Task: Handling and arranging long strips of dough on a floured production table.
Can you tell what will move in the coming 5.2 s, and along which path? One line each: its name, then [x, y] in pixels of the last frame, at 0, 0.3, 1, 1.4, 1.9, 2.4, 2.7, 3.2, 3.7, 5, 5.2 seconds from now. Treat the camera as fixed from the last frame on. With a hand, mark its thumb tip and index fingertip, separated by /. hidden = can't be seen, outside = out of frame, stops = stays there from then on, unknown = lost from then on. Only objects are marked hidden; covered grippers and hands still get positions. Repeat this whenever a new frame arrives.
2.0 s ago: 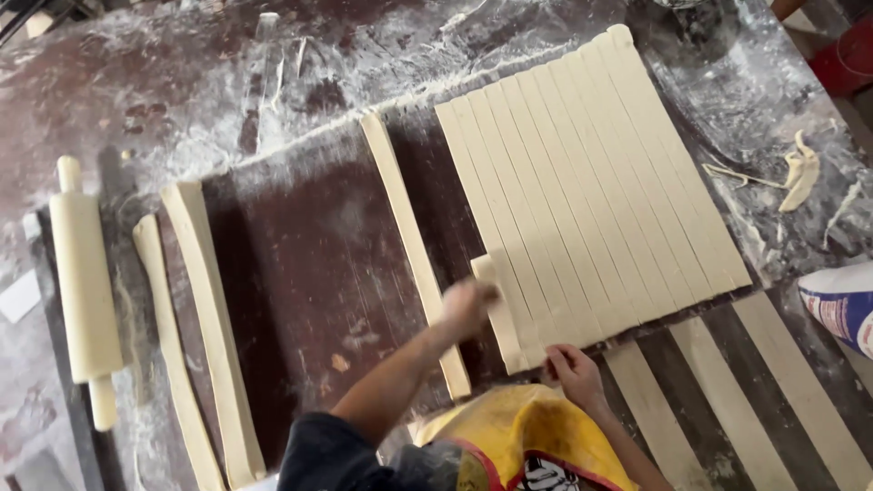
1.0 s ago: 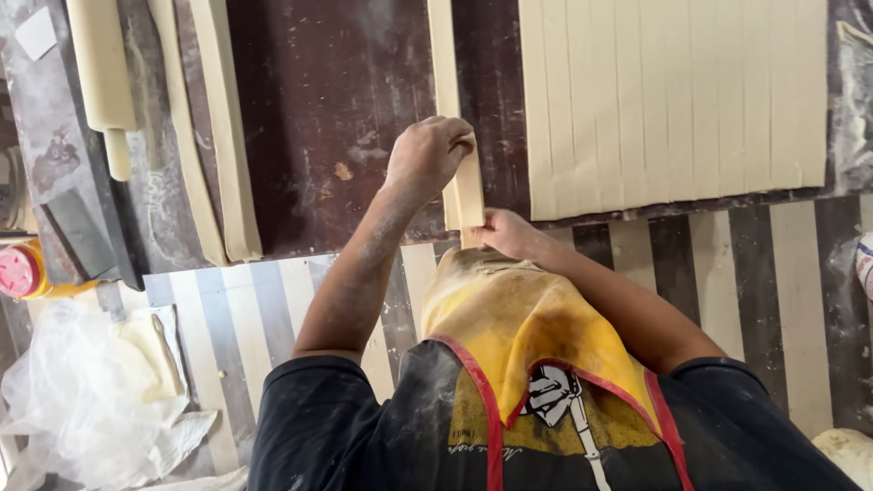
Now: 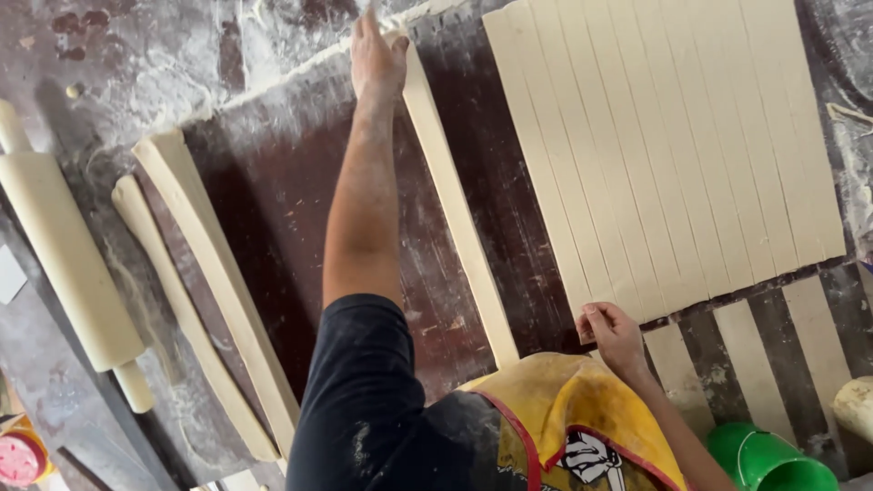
long dough strip: [453, 205] [421, 200] [421, 200] [421, 200] [421, 200] [421, 200] [421, 200] [421, 200] [421, 200] hidden hidden
long dough strip: [544, 175] [544, 175] [544, 175] [544, 175] [544, 175] [544, 175] [480, 185] [506, 277] [540, 315] [427, 208] [422, 199]
left hand: [406, 42]/[373, 11] [467, 179]/[418, 149] [487, 347]/[441, 323] [463, 264]/[416, 232] [385, 70]/[331, 23] [416, 16]/outside [439, 31]/[432, 30] [496, 233]/[493, 226] [548, 312]/[550, 300] [374, 63]/[370, 53] [384, 44]/[340, 17]
right hand: [591, 308]/[582, 312] [580, 307]/[573, 309] [598, 345]/[592, 346] [618, 322]/[609, 323] [615, 305]/[605, 305] [603, 319]/[595, 318] [599, 318]/[590, 318] [596, 313]/[587, 313] [549, 328]/[550, 289] [478, 279]/[484, 280] [474, 272]/[480, 274]

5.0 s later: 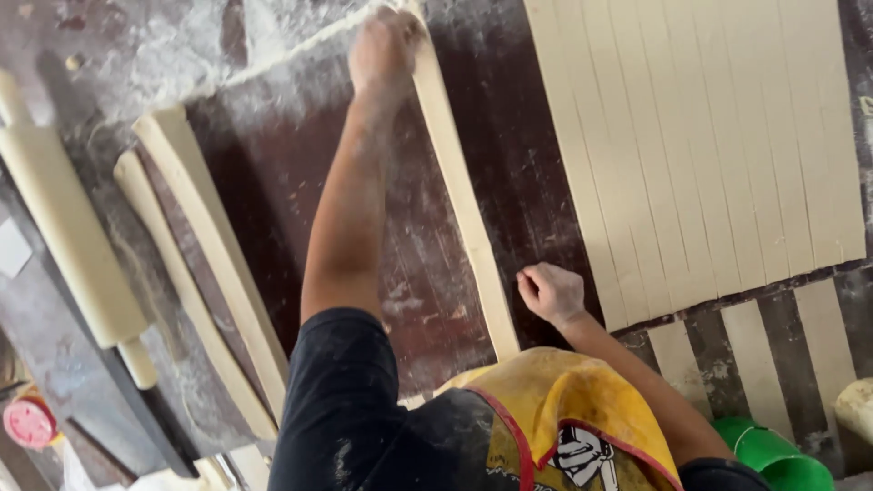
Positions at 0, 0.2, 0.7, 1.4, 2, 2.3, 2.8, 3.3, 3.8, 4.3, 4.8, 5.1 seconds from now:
long dough strip: [464, 198] [458, 188] [398, 159] [398, 159] [398, 159] [398, 159] [398, 159] [398, 159] [398, 159] hidden hidden hidden
long dough strip: [576, 147] [576, 147] [576, 147] [576, 147] [576, 147] [518, 161] [549, 275] [565, 323] [482, 322] [468, 293] [440, 211] [418, 218]
left hand: [420, 44]/[417, 33] [430, 23]/outside [517, 330]/[471, 293] [513, 329]/[471, 305] [495, 35]/outside [491, 13]/[487, 17] [545, 230]/[543, 222] [566, 314]/[565, 300] [480, 286]/[478, 278] [461, 228]/[454, 222] [413, 55]/[362, 26] [469, 228]/[417, 199]
right hand: [521, 272]/[528, 274] [517, 265]/[524, 268] [516, 277]/[520, 275] [637, 316]/[631, 314] [667, 310]/[663, 305] [668, 308]/[663, 302] [674, 318]/[666, 311] [565, 327]/[570, 289] [494, 351]/[490, 355] [514, 269]/[520, 268] [511, 272]/[523, 277] [506, 258]/[516, 258]

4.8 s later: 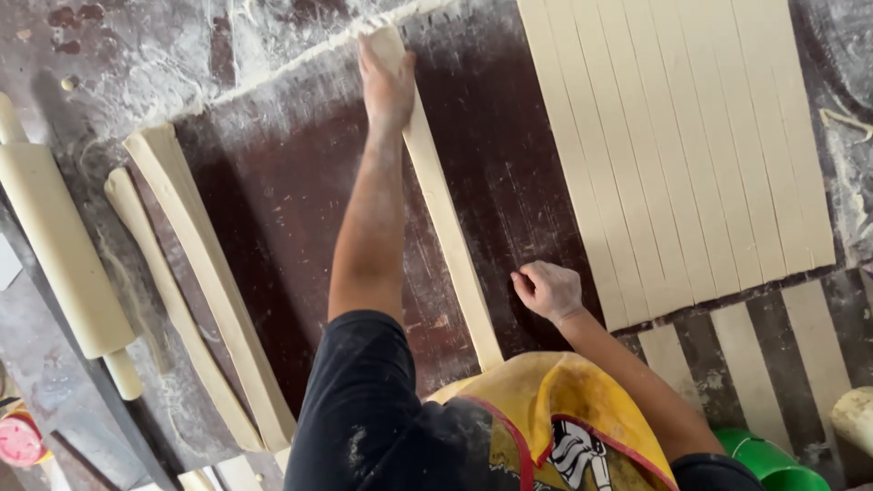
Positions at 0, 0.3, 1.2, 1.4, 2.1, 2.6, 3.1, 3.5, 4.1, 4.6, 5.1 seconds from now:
long dough strip: [442, 211] [421, 217] [421, 217] [421, 217] [421, 217] [421, 217] [421, 217] [421, 217] hidden hidden hidden
long dough strip: [573, 154] [573, 154] [573, 154] [573, 154] [537, 226] [575, 295] [587, 379] [487, 374] [460, 302] [432, 197] [449, 233]
left hand: [413, 59]/[363, 31] [471, 228]/[419, 200] [525, 290]/[506, 261] [512, 160]/[493, 123] [547, 269]/[549, 264] [557, 238]/[549, 231] [567, 352]/[573, 337] [474, 306]/[471, 296] [446, 215]/[442, 210] [417, 81]/[364, 60] [494, 326]/[443, 294]
right hand: [515, 271]/[526, 275] [509, 257]/[519, 257] [642, 326]/[634, 321] [642, 321]/[635, 316] [652, 309]/[646, 304] [653, 326]/[643, 317] [551, 345]/[547, 314] [494, 370]/[497, 375] [519, 274]/[529, 274] [512, 262]/[522, 263] [510, 267]/[514, 266]

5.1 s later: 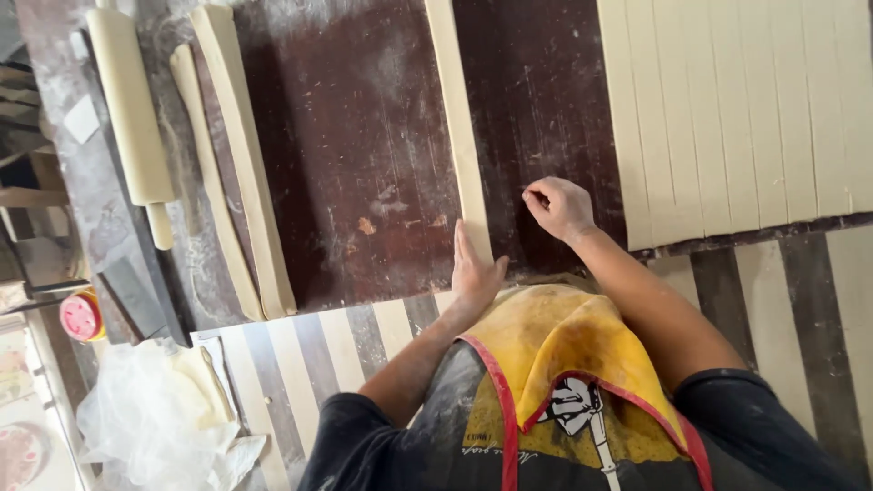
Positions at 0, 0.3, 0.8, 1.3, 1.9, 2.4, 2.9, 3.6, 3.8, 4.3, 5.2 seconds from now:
long dough strip: [625, 115] [625, 115] [625, 115] [532, 89] [571, 182] [572, 212] [477, 229] [467, 156] [349, 116] stops
left hand: [506, 256]/[457, 218] [488, 257]/[445, 230] [525, 163]/[513, 130] outside [569, 117]/[566, 108] [571, 215]/[575, 199] [470, 191]/[466, 187] [430, 10]/[427, 9] outside [485, 216]/[440, 184] [534, 76]/[533, 54]
right hand: [526, 194]/[531, 194] [564, 252]/[563, 246] [647, 269]/[643, 266] [653, 271]/[648, 272] [682, 247]/[674, 247] [577, 242]/[587, 200] [488, 284]/[492, 292] [530, 192]/[540, 195] [530, 197]/[538, 200] [521, 200]/[525, 200] [654, 249]/[647, 249]

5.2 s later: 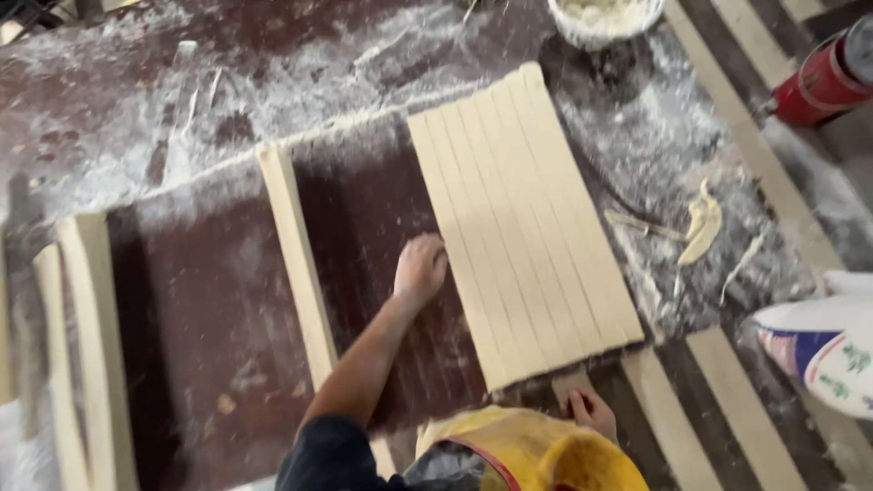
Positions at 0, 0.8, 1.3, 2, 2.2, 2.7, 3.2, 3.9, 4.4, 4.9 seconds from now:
long dough strip: [476, 244] [452, 248] [483, 344] [504, 339] [497, 328] [483, 298] [455, 235] [440, 203] stops
long dough strip: [511, 230] [511, 230] [511, 230] [511, 230] [511, 230] [511, 230] [511, 230] [491, 279] [497, 313] [496, 330]
left hand: [442, 254]/[439, 238] [471, 302]/[468, 298] [479, 305]/[471, 303] [502, 312]/[499, 304] [486, 285]/[485, 278] [467, 225]/[461, 222] [433, 89]/[433, 80] [491, 242]/[487, 239] [500, 275]/[499, 270] [520, 323]/[518, 318]
right hand: [571, 392]/[566, 391] [586, 357]/[585, 359] [576, 369]/[570, 365] [518, 380]/[517, 390] [513, 372]/[528, 394] [572, 361]/[567, 371] [591, 377]/[583, 379] [599, 356]/[592, 356] [578, 374]/[571, 374] [511, 375]/[502, 365]

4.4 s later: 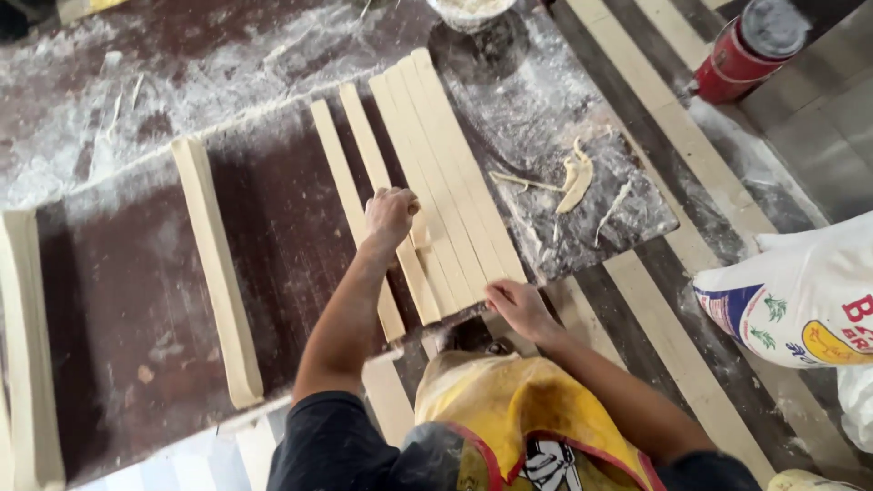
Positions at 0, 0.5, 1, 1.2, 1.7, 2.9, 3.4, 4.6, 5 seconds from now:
long dough strip: [424, 252] [416, 259] [413, 262] [409, 258] [410, 196] [388, 198] stops
long dough strip: [424, 191] [424, 191] [424, 191] [424, 191] [424, 191] [449, 207] [466, 283] [392, 315] [416, 305]
left hand: [414, 207]/[414, 203] [395, 212]/[395, 209] [381, 196]/[383, 200] [377, 191]/[378, 190] [363, 58]/[362, 48] [464, 235]/[458, 230] [459, 243]/[458, 237] [357, 274]/[359, 267] [377, 237]/[378, 238]
right hand: [487, 292]/[484, 297] [428, 298]/[423, 294] [421, 303]/[439, 322] [412, 304]/[433, 321] [512, 276]/[508, 283] [572, 303]/[567, 310] [567, 332]/[560, 335] [390, 356]/[408, 370] [456, 328]/[460, 337]

